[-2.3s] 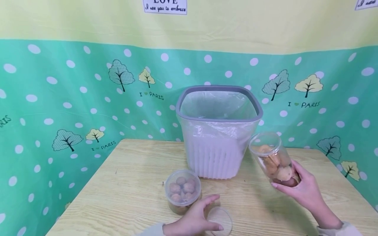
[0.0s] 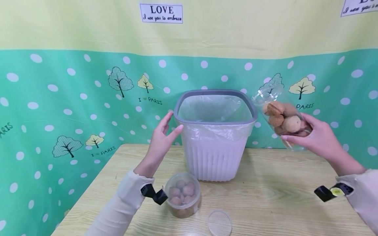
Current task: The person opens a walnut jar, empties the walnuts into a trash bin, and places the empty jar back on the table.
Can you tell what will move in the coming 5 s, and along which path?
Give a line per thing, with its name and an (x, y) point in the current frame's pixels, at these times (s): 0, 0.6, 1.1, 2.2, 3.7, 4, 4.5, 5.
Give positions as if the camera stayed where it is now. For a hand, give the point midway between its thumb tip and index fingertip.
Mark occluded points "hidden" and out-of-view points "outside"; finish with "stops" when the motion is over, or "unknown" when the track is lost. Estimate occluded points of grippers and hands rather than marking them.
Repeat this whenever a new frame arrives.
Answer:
clear plastic jar: (282, 119) (272, 99) (266, 88) (254, 83) (247, 83) stops
bunch of brown walnuts: (286, 121) (278, 102) (272, 92) (259, 85) (249, 84) stops
left hand: (174, 117) (178, 108) (181, 106) stops
right hand: (287, 127) (281, 108) (275, 97) (263, 89) (258, 86) stops

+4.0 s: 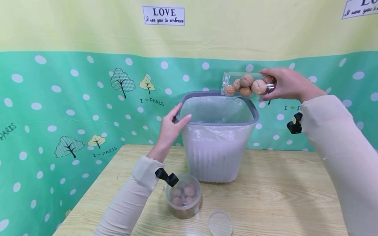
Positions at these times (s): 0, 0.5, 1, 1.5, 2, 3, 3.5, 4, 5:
clear plastic jar: (248, 85) (247, 86) (248, 87) (246, 89) stops
bunch of brown walnuts: (249, 86) (248, 87) (249, 88) (247, 90) (246, 91) (242, 95) (246, 96) stops

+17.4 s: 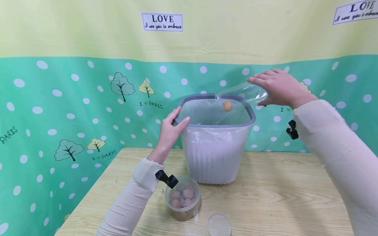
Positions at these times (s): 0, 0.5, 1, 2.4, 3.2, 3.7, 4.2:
clear plastic jar: (242, 96) (242, 95) (242, 96) (241, 95) (243, 95) (247, 89) (257, 85)
right hand: (253, 94) (253, 93) (253, 94) (253, 92) (255, 93) (259, 91) (267, 92)

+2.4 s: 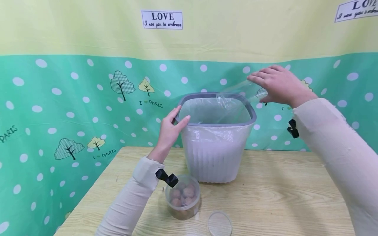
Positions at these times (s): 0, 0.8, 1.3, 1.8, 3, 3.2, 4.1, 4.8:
clear plastic jar: (242, 94) (244, 94) (248, 88) (257, 84) (273, 118) (273, 125) (265, 145) (264, 151)
right hand: (254, 91) (256, 92) (260, 90) (268, 91) (275, 125) (274, 131) (263, 150) (262, 156)

